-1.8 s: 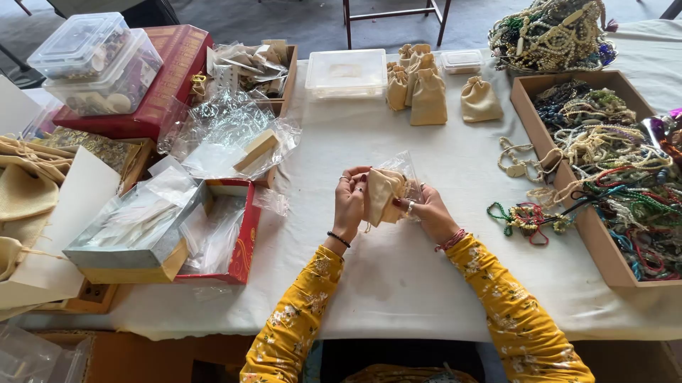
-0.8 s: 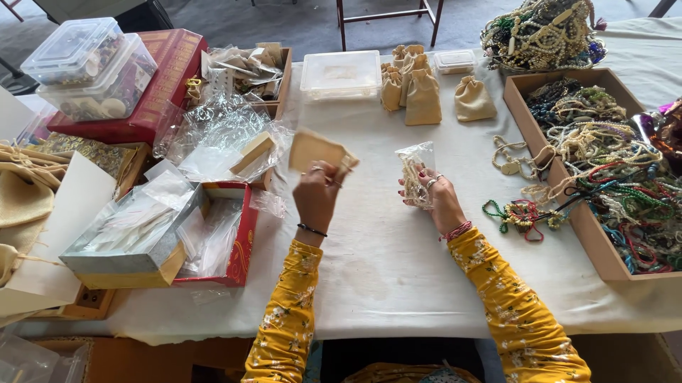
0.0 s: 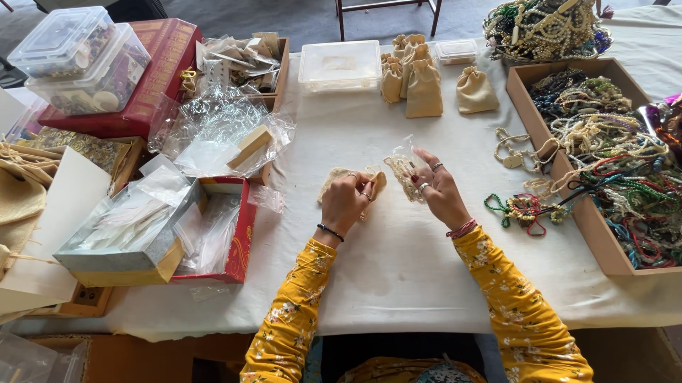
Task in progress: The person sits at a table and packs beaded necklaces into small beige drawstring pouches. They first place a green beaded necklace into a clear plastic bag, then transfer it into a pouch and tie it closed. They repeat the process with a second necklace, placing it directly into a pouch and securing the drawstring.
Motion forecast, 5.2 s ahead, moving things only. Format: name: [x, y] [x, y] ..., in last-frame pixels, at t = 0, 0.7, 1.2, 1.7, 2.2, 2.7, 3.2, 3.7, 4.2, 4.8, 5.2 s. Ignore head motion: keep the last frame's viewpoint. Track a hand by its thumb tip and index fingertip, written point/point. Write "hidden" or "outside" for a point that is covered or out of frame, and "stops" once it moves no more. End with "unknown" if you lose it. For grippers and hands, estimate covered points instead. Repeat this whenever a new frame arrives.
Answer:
beige drawstring pouch: [347, 184] [336, 179] [340, 175] [371, 170] [374, 171] [351, 158] [360, 148] [344, 165] [355, 171] [364, 195] [378, 194]
plastic packet of cream beads: [404, 170] [382, 198] [396, 211] [397, 201] [395, 204] [394, 206] [400, 205] [388, 191] [405, 190] hidden hidden
left hand: [371, 185]/[368, 183] [359, 175]/[359, 173] [379, 187]/[378, 181] [385, 182]/[384, 178] [389, 186]/[388, 181] [388, 190]/[391, 181] [397, 192]/[399, 188] [357, 167]/[367, 154] [387, 186]/[390, 167] [398, 200]/[401, 193] [399, 211]/[397, 184]
right hand: [424, 188]/[415, 150] [393, 206]/[377, 184] [399, 207]/[383, 191] [401, 196]/[389, 188] [398, 192]/[388, 190] [395, 196]/[385, 191] [404, 186]/[398, 183] [395, 198]/[383, 177] [404, 191]/[399, 177] [406, 192]/[404, 186] [414, 185]/[403, 179]

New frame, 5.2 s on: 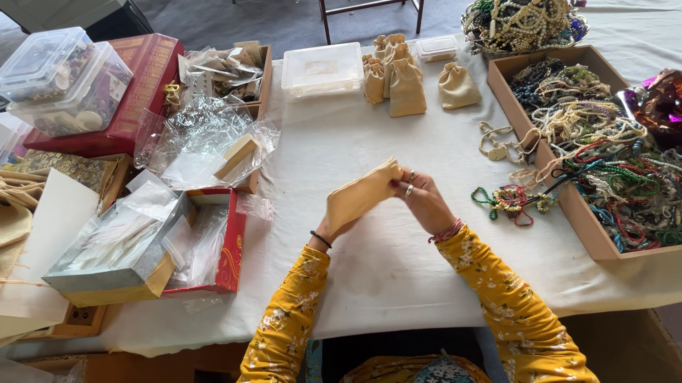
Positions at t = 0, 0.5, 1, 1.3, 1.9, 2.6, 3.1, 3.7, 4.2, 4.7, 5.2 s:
beige drawstring pouch: [362, 195] [381, 218] [378, 218] [378, 227] [372, 211] [369, 201] [365, 196] [417, 94] [409, 86] [412, 81] [414, 91]
left hand: [384, 210]/[380, 183] [386, 206]/[389, 201] [370, 191]/[383, 198] [377, 196]/[384, 198] [358, 178]/[365, 178] [304, 166]/[314, 176] [306, 168]/[316, 174] [323, 166]/[343, 162] [328, 163]/[347, 161] [329, 161]/[349, 160] [331, 160]/[330, 155]
right hand: [396, 183]/[386, 178] [394, 190]/[391, 181] [384, 202]/[384, 191] [379, 203]/[392, 205] [381, 195]/[384, 176] [418, 172]/[411, 169] [386, 207]/[376, 189] [429, 112]/[448, 85] [401, 112]/[427, 79] [401, 108]/[432, 75] [397, 172]/[406, 155]

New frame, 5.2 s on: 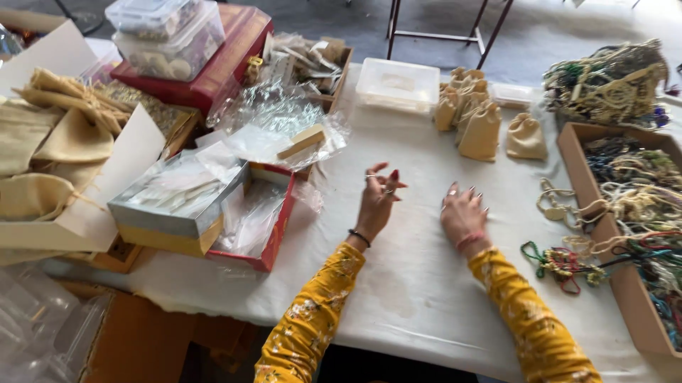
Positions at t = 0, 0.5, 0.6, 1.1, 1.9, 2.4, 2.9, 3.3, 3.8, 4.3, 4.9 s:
green bead necklace: hidden hidden hidden hidden hidden hidden [484, 204] [455, 200] [424, 207] [421, 214] [411, 206]
left hand: [393, 174]/[388, 167] [429, 215]/[419, 184] [439, 227]/[436, 192] [445, 233]/[449, 199] [447, 236]/[451, 203] [453, 238]/[460, 206] [461, 241]/[450, 193] [424, 205]/[418, 203] [399, 188]/[398, 192] [396, 198]/[392, 187] [434, 253]/[428, 242]
right hand: [446, 200]/[458, 185] [607, 176]/[614, 166] [634, 197]/[651, 180] [638, 165]/[634, 158] outside outside/[680, 130] [498, 190]/[485, 181] [498, 202]/[492, 187] [467, 227]/[460, 216] [463, 225]/[454, 215] [445, 246]/[438, 231]

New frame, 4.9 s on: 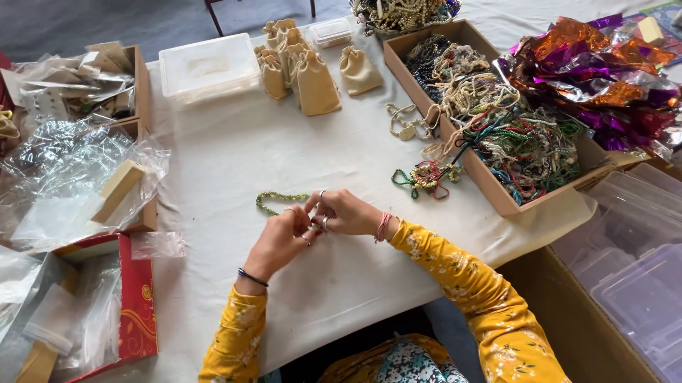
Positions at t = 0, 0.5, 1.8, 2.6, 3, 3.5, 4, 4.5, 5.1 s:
green bead necklace: [276, 199] [294, 198] [309, 196] [294, 212] stops
green bead necklace: hidden hidden hidden [525, 115] [545, 84] [373, 151] [279, 194] [300, 222] [282, 234]
left hand: [315, 233]/[305, 226] [277, 198]/[276, 178] [275, 208]/[284, 197] [305, 215]/[307, 187] [305, 215]/[307, 187] [343, 223]/[316, 174] [272, 202]/[295, 197] [267, 221]/[260, 226] [240, 190]/[231, 195]
right hand: [321, 223]/[309, 212] [310, 236]/[298, 229] [350, 182]/[343, 183] [540, 104]/[541, 108] [609, 38]/[612, 29] [429, 95]/[422, 86] [360, 148]/[353, 140] [361, 195]/[354, 192] [311, 225]/[308, 202]

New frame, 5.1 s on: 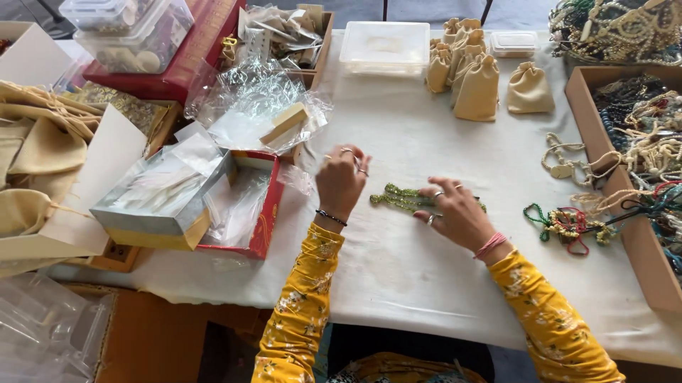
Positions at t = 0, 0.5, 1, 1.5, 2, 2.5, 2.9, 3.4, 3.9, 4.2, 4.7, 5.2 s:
empty clear plastic bag: hidden [293, 126] [321, 144] [406, 191] [440, 152] [425, 165] [420, 175] [405, 179] [403, 183] [413, 213] [411, 212] [410, 202]
curved wooden block: [283, 124] [283, 124] [306, 136] [346, 175] [338, 128] [281, 127] stops
left hand: [369, 158]/[359, 160] [306, 138]/[303, 139] [353, 147]/[352, 141] [404, 179]/[411, 168] [341, 140]/[330, 121] [396, 170]/[367, 120] [382, 159]/[392, 154] [366, 143]/[346, 123] [415, 178]/[406, 177] [418, 193]/[407, 199] [413, 190]/[399, 197] [425, 198]/[408, 206]
right hand: [418, 213]/[424, 191] [414, 214]/[417, 189] [411, 213]/[417, 185] [428, 196]/[428, 187] [469, 168]/[466, 168] [448, 179]/[439, 177] [443, 186]/[434, 183] [436, 189]/[429, 189] [420, 203]/[426, 188] [453, 193]/[449, 187] [429, 201]/[423, 192] [419, 213]/[418, 203]

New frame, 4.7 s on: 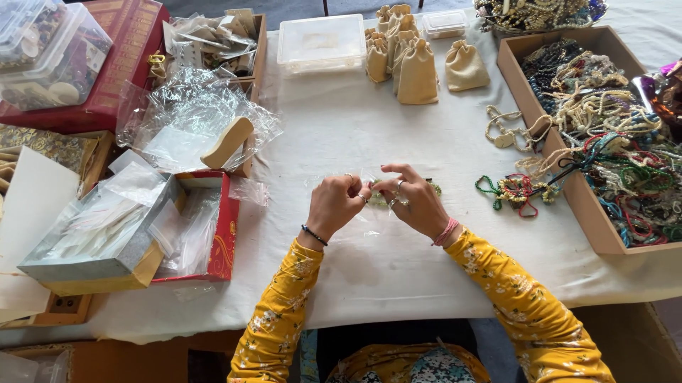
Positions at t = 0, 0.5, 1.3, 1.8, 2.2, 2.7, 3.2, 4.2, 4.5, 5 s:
green bead necklace: [382, 200] [382, 200] [382, 200] [382, 200] [400, 182] [408, 174] [393, 189] [388, 200] [393, 194] [384, 204]
empty clear plastic bag: [371, 207] [369, 197] [360, 186] [350, 188] [351, 189] [357, 203] [355, 202] [294, 200] [329, 210] [347, 201]
left hand: [369, 185]/[357, 195] [381, 191]/[366, 202] [378, 215]/[376, 156] [373, 213]/[357, 145] [381, 218]/[364, 149] [386, 219]/[359, 148] [379, 220]/[360, 151] [351, 228]/[316, 223] [355, 205]/[352, 206] [373, 201]/[370, 203]
right hand: [386, 194]/[378, 185] [380, 207]/[378, 197] [386, 210]/[380, 189] [387, 204]/[382, 187] [408, 180]/[410, 176] [440, 145]/[430, 146] [414, 169]/[405, 170] [400, 180]/[392, 186] [408, 174]/[398, 180] [403, 186]/[390, 190]

